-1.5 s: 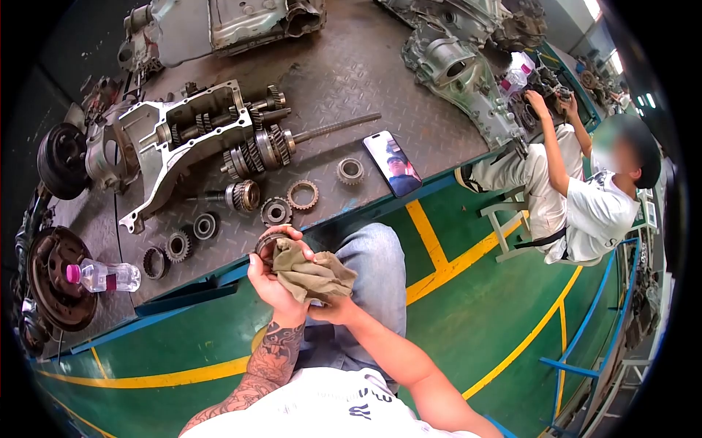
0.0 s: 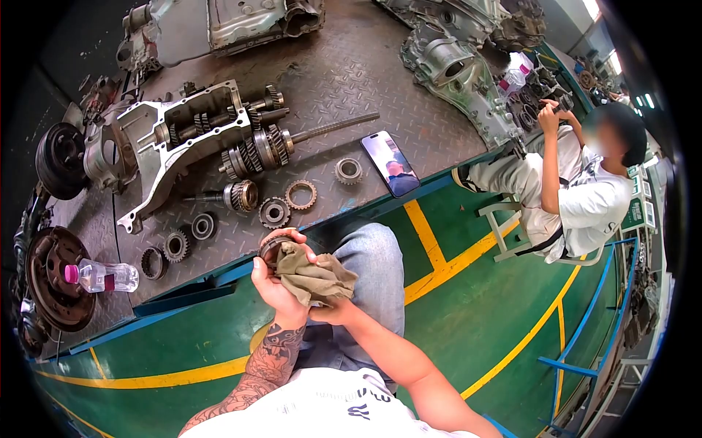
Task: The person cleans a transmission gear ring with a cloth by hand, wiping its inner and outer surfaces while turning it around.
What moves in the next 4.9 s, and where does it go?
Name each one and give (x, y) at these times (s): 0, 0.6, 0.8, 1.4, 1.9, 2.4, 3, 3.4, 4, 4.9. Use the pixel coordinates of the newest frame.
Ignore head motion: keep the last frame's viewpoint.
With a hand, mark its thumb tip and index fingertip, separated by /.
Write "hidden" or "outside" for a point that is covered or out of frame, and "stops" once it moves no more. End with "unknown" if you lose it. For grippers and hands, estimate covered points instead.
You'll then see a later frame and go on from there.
dark metal gear ring: hidden (279, 252) (279, 251) (276, 248) (259, 244) (266, 249) (321, 264) (322, 267) (303, 257) (301, 267)
olive-green cloth: (314, 277) (314, 278) (315, 278) (313, 280) (298, 277) (293, 276) (323, 283) (327, 280) (312, 277) (309, 283)
right hand: (301, 309)/(290, 277) (300, 311)/(289, 279) (300, 310)/(289, 279) (301, 316)/(291, 280) (308, 307)/(298, 266) (334, 285)/(305, 256) (323, 293)/(302, 264) (317, 297)/(319, 244) (301, 297)/(299, 268) (301, 296)/(303, 284)

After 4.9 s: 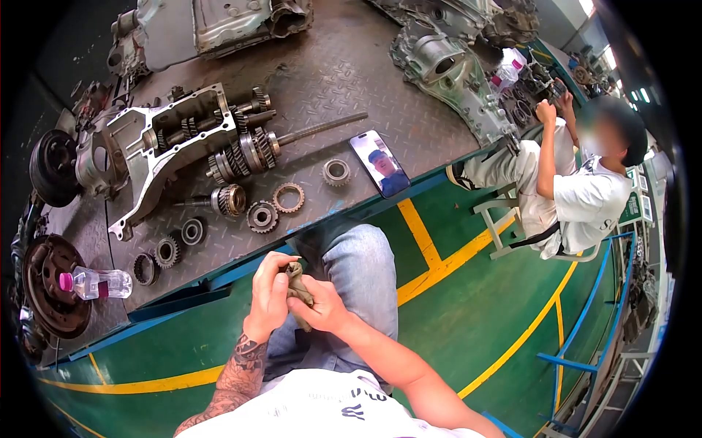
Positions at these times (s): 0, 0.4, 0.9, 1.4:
left hand: (285, 274)/(295, 262) (283, 271)/(296, 262) (283, 266)/(298, 256) (277, 262)/(305, 254)
right hand: (291, 300)/(292, 287) (290, 308)/(297, 289) (295, 296)/(311, 258) (300, 291)/(311, 273)

